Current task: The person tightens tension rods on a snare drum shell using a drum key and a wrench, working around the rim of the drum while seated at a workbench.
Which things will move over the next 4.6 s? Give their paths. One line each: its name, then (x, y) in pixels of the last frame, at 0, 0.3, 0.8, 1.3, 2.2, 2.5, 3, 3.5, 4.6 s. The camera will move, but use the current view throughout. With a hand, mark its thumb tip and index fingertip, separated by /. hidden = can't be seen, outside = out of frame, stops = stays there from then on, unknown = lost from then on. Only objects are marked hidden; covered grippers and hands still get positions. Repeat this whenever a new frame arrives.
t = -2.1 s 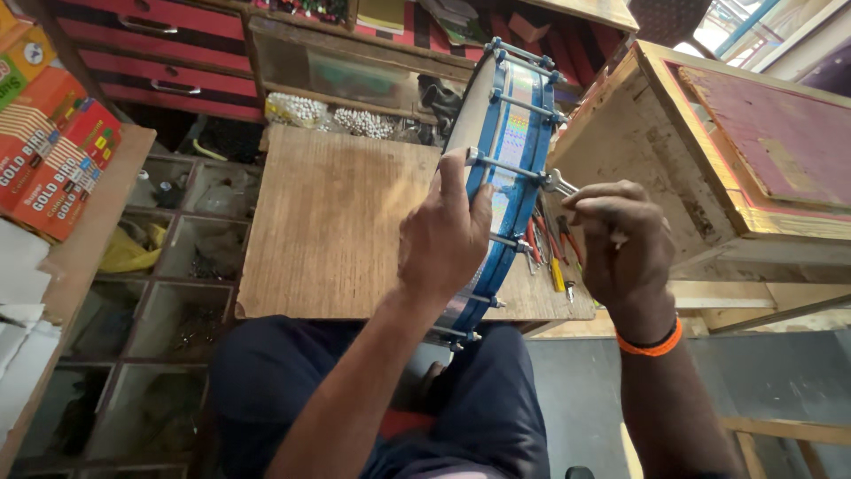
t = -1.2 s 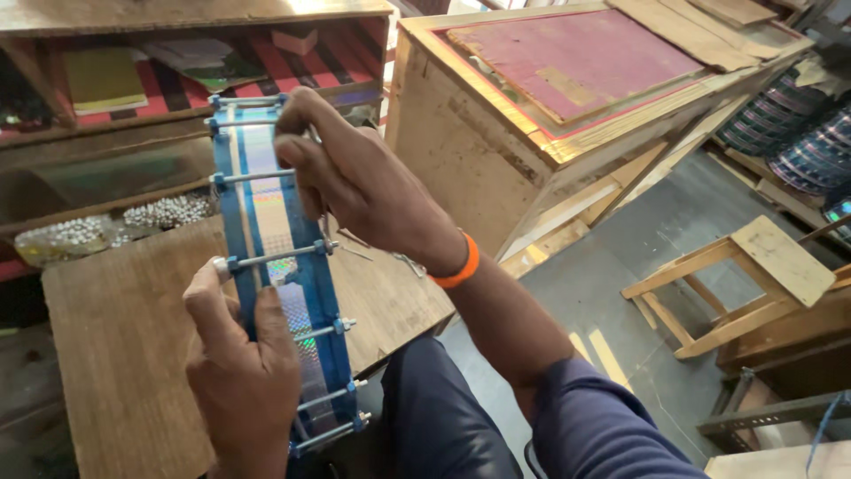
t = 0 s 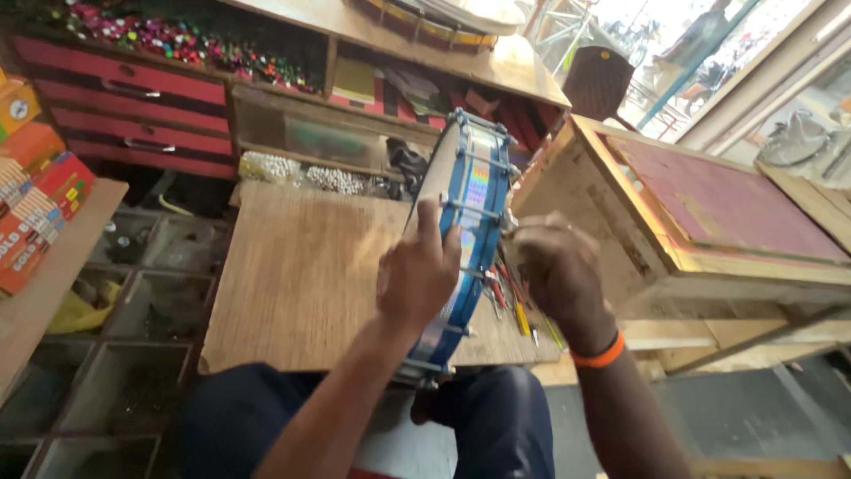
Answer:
blue snare drum: (459, 239) (461, 226) (458, 216) (458, 211) (458, 242) (465, 220) (452, 231) hidden (472, 219)
silver open-end wrench: (513, 229) (499, 257) (529, 255) (509, 252) (537, 190) hidden hidden hidden hidden
metal drum key: (443, 201) (441, 203) (443, 205) (445, 201) (431, 216) hidden hidden hidden (433, 235)
left hand: (457, 228)/(434, 203) (456, 230)/(432, 207) (459, 231)/(435, 201) (458, 232)/(436, 197) (450, 246)/(425, 222) (443, 238)/(428, 214) (420, 225)/(416, 228) unknown
right hand: (517, 237)/(518, 236) (474, 296)/(472, 295) (514, 292)/(518, 294) (483, 294)/(493, 291) (530, 184)/(525, 191) (573, 274)/(577, 255) (480, 346)/(467, 329) (434, 359)/(436, 336) (449, 333)/(449, 335)

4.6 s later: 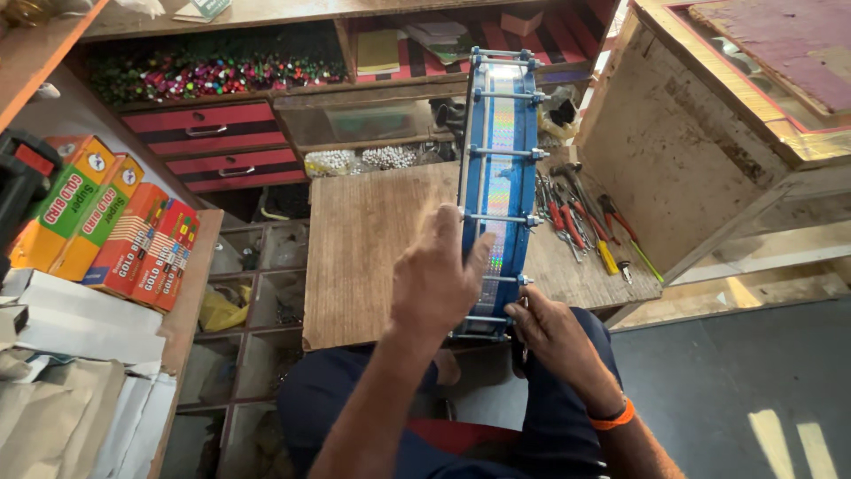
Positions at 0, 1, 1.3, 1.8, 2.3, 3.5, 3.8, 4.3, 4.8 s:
blue snare drum: (500, 186) (496, 192) (494, 187) (494, 188) (495, 185) (486, 202) (475, 197) (470, 220) (464, 219)
silver open-end wrench: hidden (531, 312) (531, 309) (609, 256) (538, 255) hidden hidden (547, 295) (522, 252)
metal drum key: (460, 214) (455, 220) (454, 218) (455, 222) (455, 221) (450, 224) (430, 212) (433, 179) (423, 214)
left hand: (483, 233)/(457, 217) (443, 229)/(450, 219) (454, 232)/(446, 217) (476, 235)/(451, 226) (477, 233)/(450, 227) (473, 242)/(446, 218) (454, 227)/(423, 209) (457, 202)/(423, 177) (453, 229)/(421, 207)
right hand: (511, 308)/(514, 309) (529, 280)/(520, 266) (528, 280)/(520, 267) (633, 249)/(625, 245) (532, 294)/(541, 292) (562, 317)/(557, 299) (509, 341)/(496, 331) (547, 286)/(541, 286) (520, 260)/(516, 253)

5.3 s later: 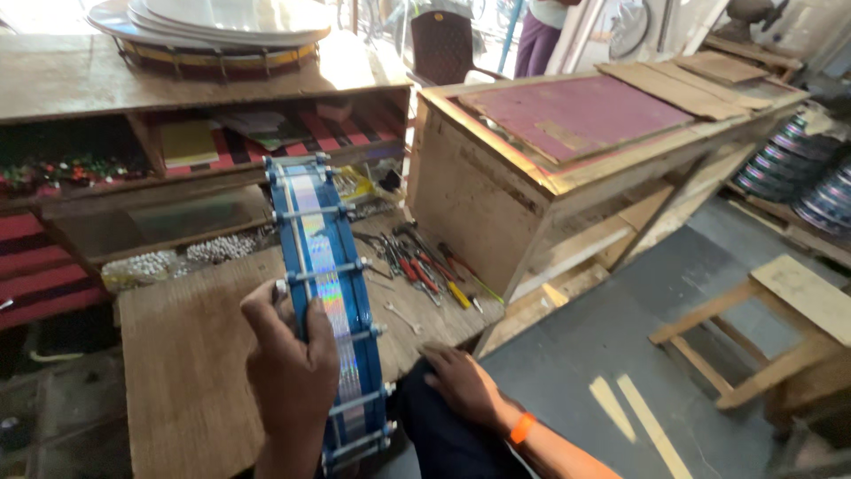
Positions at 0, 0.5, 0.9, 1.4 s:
blue snare drum: (330, 303) (337, 313) (316, 329) (316, 329)
metal drum key: (281, 290) (303, 309) (305, 459) outside
left hand: (313, 302)/(275, 286) (328, 313)/(293, 304) (329, 459)/(327, 464) outside
right hand: (430, 382)/(422, 351) outside outside outside

